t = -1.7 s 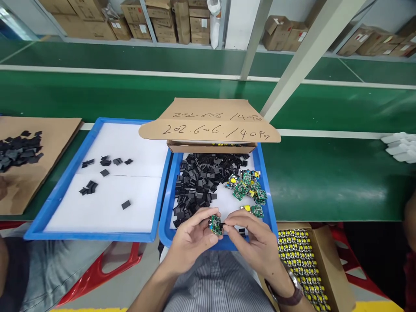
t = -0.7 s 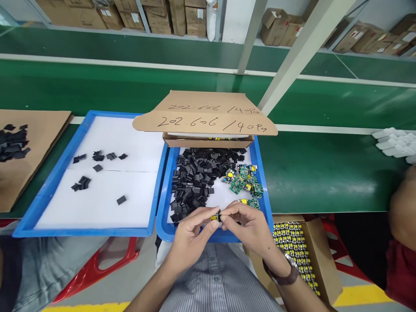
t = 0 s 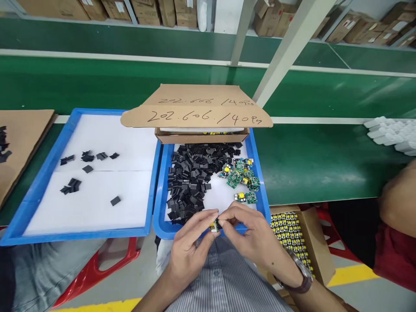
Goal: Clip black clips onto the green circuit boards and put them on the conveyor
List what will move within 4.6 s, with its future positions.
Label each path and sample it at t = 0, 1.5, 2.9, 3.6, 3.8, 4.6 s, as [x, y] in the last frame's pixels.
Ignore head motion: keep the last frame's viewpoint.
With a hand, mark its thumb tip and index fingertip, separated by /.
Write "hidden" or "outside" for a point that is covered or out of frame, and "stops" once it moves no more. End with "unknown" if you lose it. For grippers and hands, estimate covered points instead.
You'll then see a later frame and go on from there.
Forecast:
green circuit board with yellow transformer: [214, 225] [216, 227] [215, 226] [213, 228] [216, 233] [216, 235]
right hand: [224, 222]/[220, 228] [223, 222]/[223, 220] [223, 223]/[221, 226] [223, 226]/[221, 218] [224, 225]/[224, 225] [224, 228]/[222, 229]

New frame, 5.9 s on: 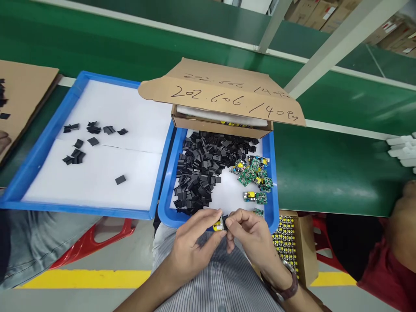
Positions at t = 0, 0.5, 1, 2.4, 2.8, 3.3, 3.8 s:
left hand: [219, 231]/[225, 214] [222, 226]/[226, 207] [222, 229]/[228, 210] [226, 230]/[232, 210] [226, 231]/[230, 212] [225, 231]/[227, 215] [224, 232]/[226, 219]
right hand: [227, 219]/[230, 231] [230, 215]/[234, 226] [228, 218]/[233, 230] [234, 221]/[238, 230] [232, 221]/[236, 231] [231, 226]/[234, 238] [229, 227]/[230, 231]

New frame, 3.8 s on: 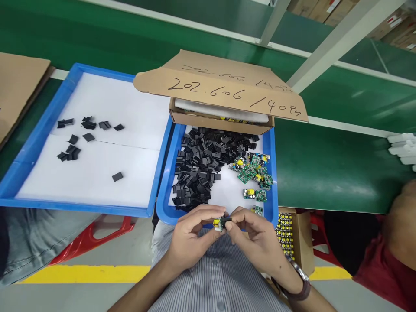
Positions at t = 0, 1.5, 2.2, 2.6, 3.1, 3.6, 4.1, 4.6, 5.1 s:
green circuit board with yellow transformer: [218, 224] [227, 232] [226, 233] [225, 234] [222, 227] [219, 228] [224, 233] [222, 233] [223, 230]
left hand: [223, 230]/[225, 217] [230, 238]/[235, 220] [224, 236]/[236, 216] [221, 237]/[236, 219] [220, 236]/[228, 212] [219, 234]/[228, 217] [221, 238]/[233, 219] [219, 239]/[228, 222] [219, 236]/[229, 218]
right hand: [228, 225]/[229, 229] [233, 225]/[233, 227] [232, 225]/[229, 224] [231, 225]/[230, 225] [230, 222]/[225, 221] [228, 226]/[231, 233] [230, 230]/[233, 237] [230, 231]/[228, 234] [230, 227]/[230, 225]

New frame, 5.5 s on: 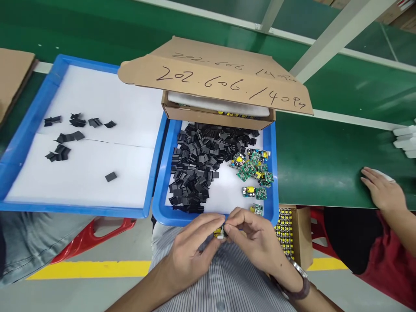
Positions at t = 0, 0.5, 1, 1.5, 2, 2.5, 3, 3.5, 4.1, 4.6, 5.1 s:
green circuit board with yellow transformer: [220, 232] [221, 232] [218, 231] [207, 225] [203, 227] [200, 230] [217, 218] [207, 228] [202, 235] [204, 241] [200, 237]
small black clip: [224, 229] [227, 227] [224, 225] [230, 231] [223, 243] [232, 233] [235, 221] [226, 224] [224, 224] [225, 231] [219, 224]
left hand: [216, 238]/[226, 221] [220, 239]/[229, 221] [218, 237]/[225, 219] [212, 235]/[221, 217] [216, 242]/[225, 243] [209, 221]/[215, 223] [215, 228]/[219, 202] [220, 222]/[224, 225] [218, 228]/[222, 225] [219, 233]/[224, 234] [213, 227]/[220, 227]
right hand: [226, 229]/[228, 234] [229, 229]/[227, 231] [225, 225]/[225, 226] [232, 230]/[230, 230] [227, 245]/[225, 249] [236, 233]/[238, 238] [237, 222]/[237, 217] [232, 226]/[229, 224] [233, 232]/[227, 228] [228, 232]/[226, 232] [227, 227]/[221, 226]

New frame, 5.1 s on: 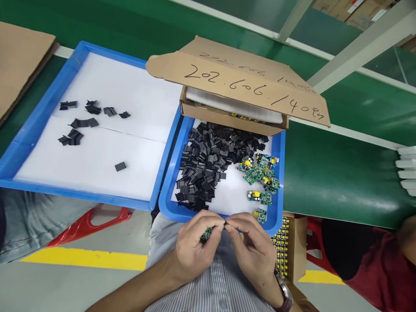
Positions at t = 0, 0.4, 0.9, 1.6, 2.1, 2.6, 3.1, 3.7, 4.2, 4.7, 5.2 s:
green circuit board with yellow transformer: [207, 234] [204, 233] [203, 231] [205, 232] [210, 227] [224, 216] [224, 218] [224, 219] [224, 222] [227, 225] [229, 228]
left hand: [219, 226]/[227, 226] [221, 224]/[227, 225] [220, 223]/[224, 227] [223, 227]/[231, 218] [227, 226]/[231, 222] [224, 230]/[226, 207] [219, 228]/[229, 215] [219, 227]/[228, 213] [219, 229]/[228, 215] [220, 232]/[235, 218] [228, 233]/[243, 220]
right hand: [232, 227]/[227, 226] [231, 228]/[224, 220] [231, 228]/[224, 220] [232, 228]/[229, 224] [236, 230]/[237, 226] [237, 229]/[238, 227] [232, 225]/[233, 224] [232, 221]/[233, 222] [232, 222]/[233, 225] [235, 224]/[237, 228] [238, 225]/[237, 226]

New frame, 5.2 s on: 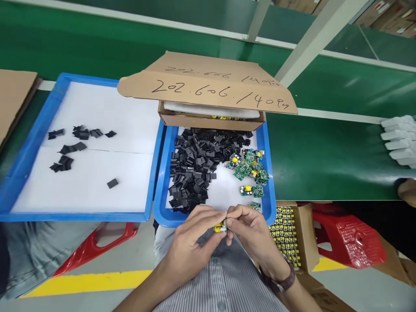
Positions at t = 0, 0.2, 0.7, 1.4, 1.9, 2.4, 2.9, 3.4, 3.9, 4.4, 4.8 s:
green circuit board with yellow transformer: [221, 226] [221, 226] [220, 228] [220, 228] [222, 233] [221, 236] [221, 237] [217, 238] [221, 236] [223, 241] [224, 244]
small black clip: [226, 223] [226, 223] [227, 225] [228, 226] [229, 231] hidden hidden hidden [229, 232] [229, 234] [231, 236]
left hand: [221, 232]/[232, 217] [219, 232]/[227, 215] [220, 232]/[227, 215] [229, 242]/[224, 221] [231, 245]/[228, 227] [230, 243]/[226, 227] [234, 249]/[226, 224] [227, 248]/[225, 225] [222, 245]/[229, 221] [223, 250]/[232, 227] [224, 252]/[232, 229]
right hand: [229, 223]/[230, 223] [227, 221]/[228, 221] [226, 220]/[226, 222] [236, 235]/[228, 235] [237, 235]/[229, 237] [236, 237]/[228, 239] [233, 237]/[227, 236] [231, 239]/[221, 239] [232, 238]/[230, 238] [229, 248]/[230, 246] [231, 246]/[234, 251]

